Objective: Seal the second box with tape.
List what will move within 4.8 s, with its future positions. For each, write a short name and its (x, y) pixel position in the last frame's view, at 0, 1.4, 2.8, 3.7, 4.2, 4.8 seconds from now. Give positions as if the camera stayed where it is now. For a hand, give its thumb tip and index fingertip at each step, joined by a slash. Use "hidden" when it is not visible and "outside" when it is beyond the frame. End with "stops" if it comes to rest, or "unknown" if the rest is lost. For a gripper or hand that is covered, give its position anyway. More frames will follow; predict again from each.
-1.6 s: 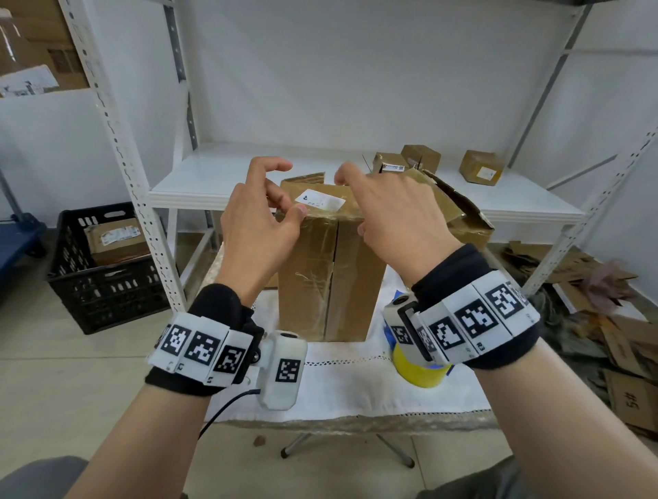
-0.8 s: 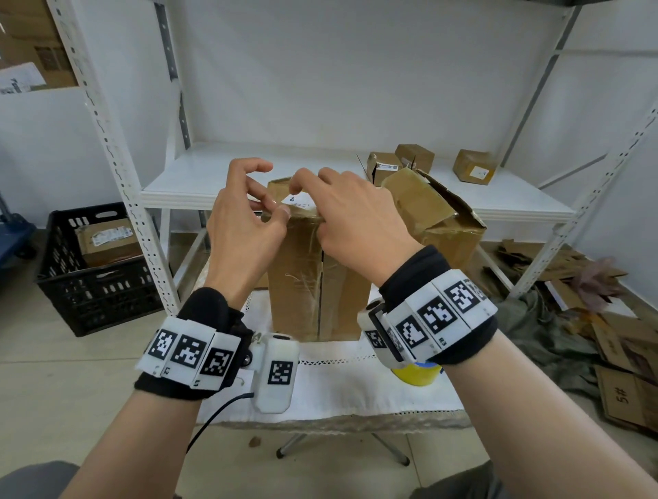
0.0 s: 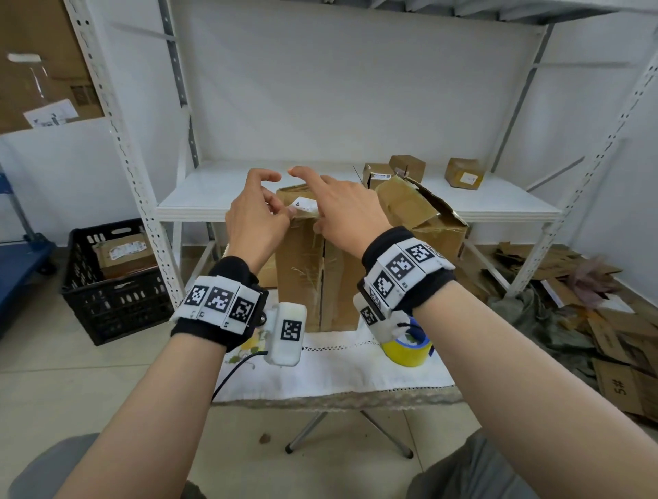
left hand: (295, 205)/(279, 178) (278, 210)/(276, 212) (284, 206)/(277, 216) (295, 220)/(292, 212) (300, 220)/(290, 215) (300, 217)/(293, 215)
right hand: (321, 215)/(294, 164) (307, 223)/(306, 190) (305, 226)/(300, 198) (319, 221)/(318, 193) (318, 220)/(318, 198) (333, 211)/(325, 194)

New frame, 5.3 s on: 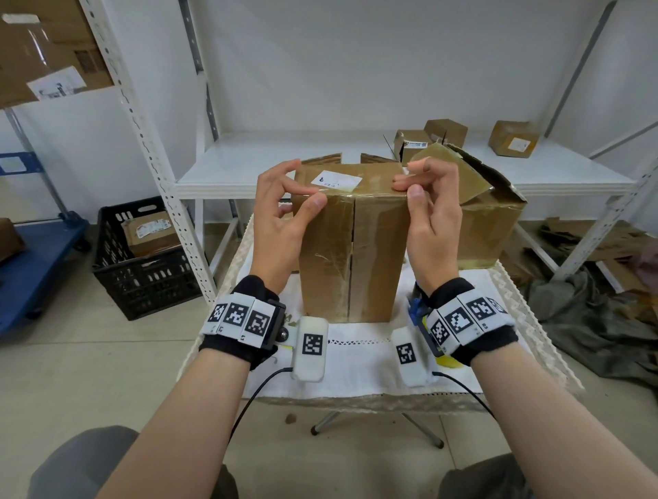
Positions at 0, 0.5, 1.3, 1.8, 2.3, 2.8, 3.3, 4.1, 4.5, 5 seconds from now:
long Sanrio cardboard box: (353, 243) (356, 243) (355, 243) (316, 197) (316, 195) (320, 196) (325, 223) (353, 218) (359, 206) (375, 207)
worn cardboard carton with old tape: (284, 263) (284, 263) (284, 263) (284, 263) (284, 263) (284, 263) (284, 263) (284, 263) (284, 263) (310, 216)
left hand: (323, 196)/(314, 196) (319, 191)/(308, 201) (329, 198)/(328, 164) (253, 157)/(249, 131) (235, 180)/(229, 164) (203, 170)/(230, 174) (246, 186)/(275, 195) (339, 244)/(330, 243) (350, 221)/(344, 233) (316, 232)/(304, 247)
right hand: (420, 191)/(415, 171) (417, 187)/(425, 161) (396, 246)/(389, 267) (396, 238)/(385, 238) (407, 230)/(416, 220) (432, 205)/(386, 215) (441, 207)/(392, 214) (387, 239)/(383, 233) (391, 228)/(388, 238) (395, 213)/(392, 230)

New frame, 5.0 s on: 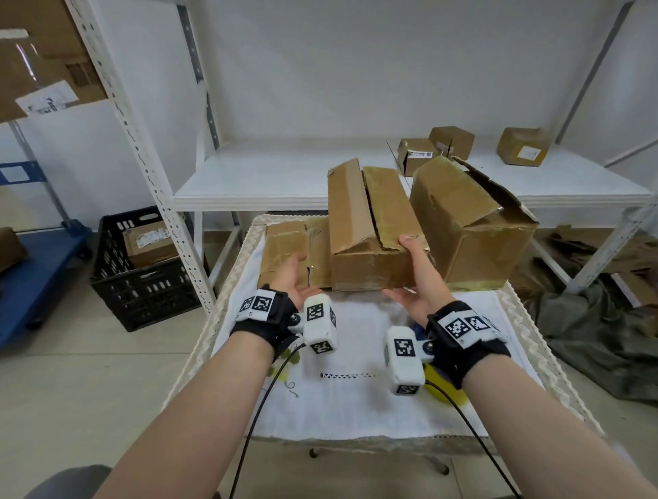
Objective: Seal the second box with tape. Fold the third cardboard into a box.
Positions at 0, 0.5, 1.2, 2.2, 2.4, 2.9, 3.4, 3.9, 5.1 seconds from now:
long Sanrio cardboard box: (374, 228) (364, 247) (372, 243) (368, 229) (379, 236) (384, 240) (381, 238) stops
worn cardboard carton with old tape: (296, 252) (295, 254) (299, 240) (247, 256) (245, 258) (247, 261) (245, 266) (230, 272) (343, 286)
left hand: (311, 254)/(300, 268) (306, 266)/(295, 271) (311, 262)/(306, 263) (200, 251)/(214, 268) (190, 250)/(198, 272) (191, 255)/(193, 279) (189, 261)/(192, 286) (170, 267)/(180, 288) (300, 260)/(227, 206)
right hand: (396, 236)/(393, 252) (381, 253)/(412, 277) (384, 246)/(394, 273) (384, 220)/(387, 249) (404, 224)/(402, 259) (394, 230)/(407, 268) (387, 235)/(406, 269) (376, 257)/(382, 269) (426, 232)/(427, 228)

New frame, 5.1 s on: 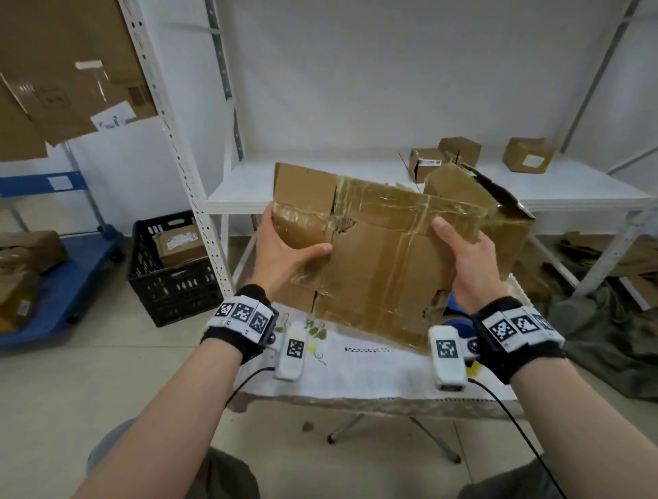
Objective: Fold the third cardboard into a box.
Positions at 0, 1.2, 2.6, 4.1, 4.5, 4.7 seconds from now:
worn cardboard carton with old tape: (372, 255) (355, 251) (344, 270) (347, 271) (352, 281) (346, 282)
left hand: (331, 245)/(268, 203) (301, 232)/(308, 221) (277, 208)/(284, 204) (323, 244)/(300, 194) (377, 283)/(368, 220) (370, 291)/(361, 219)
right hand: (437, 220)/(437, 218) (406, 219)/(406, 208) (399, 225)/(411, 203) (388, 238)/(412, 199) (397, 237)/(417, 200) (388, 224)/(385, 199)

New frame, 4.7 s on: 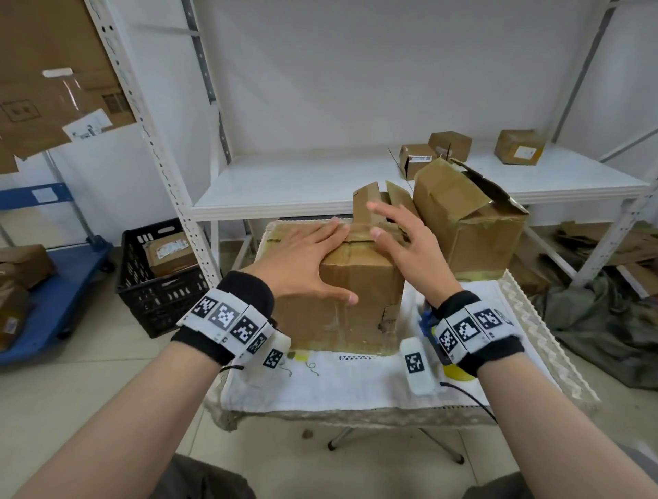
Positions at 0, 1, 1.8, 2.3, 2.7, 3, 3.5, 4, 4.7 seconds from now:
worn cardboard carton with old tape: (334, 290) (341, 291) (325, 245) (325, 259) (295, 249) (322, 244) (353, 280) (349, 293) (364, 289)
left hand: (358, 299)/(348, 222) (362, 289)/(372, 213) (233, 196)/(284, 205) (265, 271)/(291, 275) (235, 270)/(264, 273) (268, 264)/(296, 280) (298, 306)/(311, 316) (284, 239)/(287, 227) (311, 253)/(305, 239)
right hand: (375, 227)/(371, 201) (426, 234)/(423, 245) (355, 262)/(360, 247) (341, 261)/(325, 244) (300, 254)/(276, 238) (329, 241)/(303, 232) (366, 268)/(346, 253) (330, 311)/(339, 292) (424, 227)/(430, 205)

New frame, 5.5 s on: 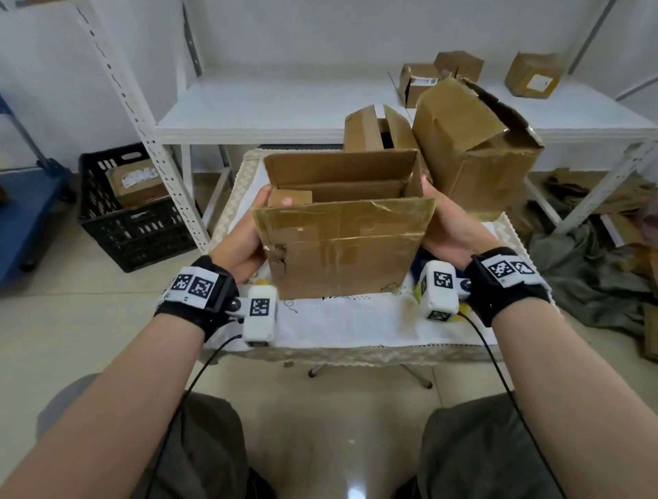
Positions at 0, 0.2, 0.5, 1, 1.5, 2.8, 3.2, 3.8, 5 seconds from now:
worn cardboard carton with old tape: (343, 226) (343, 226) (343, 223) (344, 224) (361, 193) (337, 231) (339, 237) (329, 242) (340, 243)
left hand: (293, 201)/(291, 185) (291, 191)/(273, 179) (291, 204)/(281, 173) (299, 209)/(287, 171) (261, 209)/(282, 212) (299, 235)/(307, 259) (319, 172)/(303, 153) (332, 203)/(317, 153) (350, 224)/(350, 187)
right hand: (411, 176)/(390, 182) (420, 176)/(386, 183) (413, 176)/(386, 176) (392, 201)/(393, 178) (413, 168)/(411, 168) (352, 237)/(373, 170) (367, 242)/(379, 179) (331, 251)/(348, 169) (415, 229)/(413, 176)

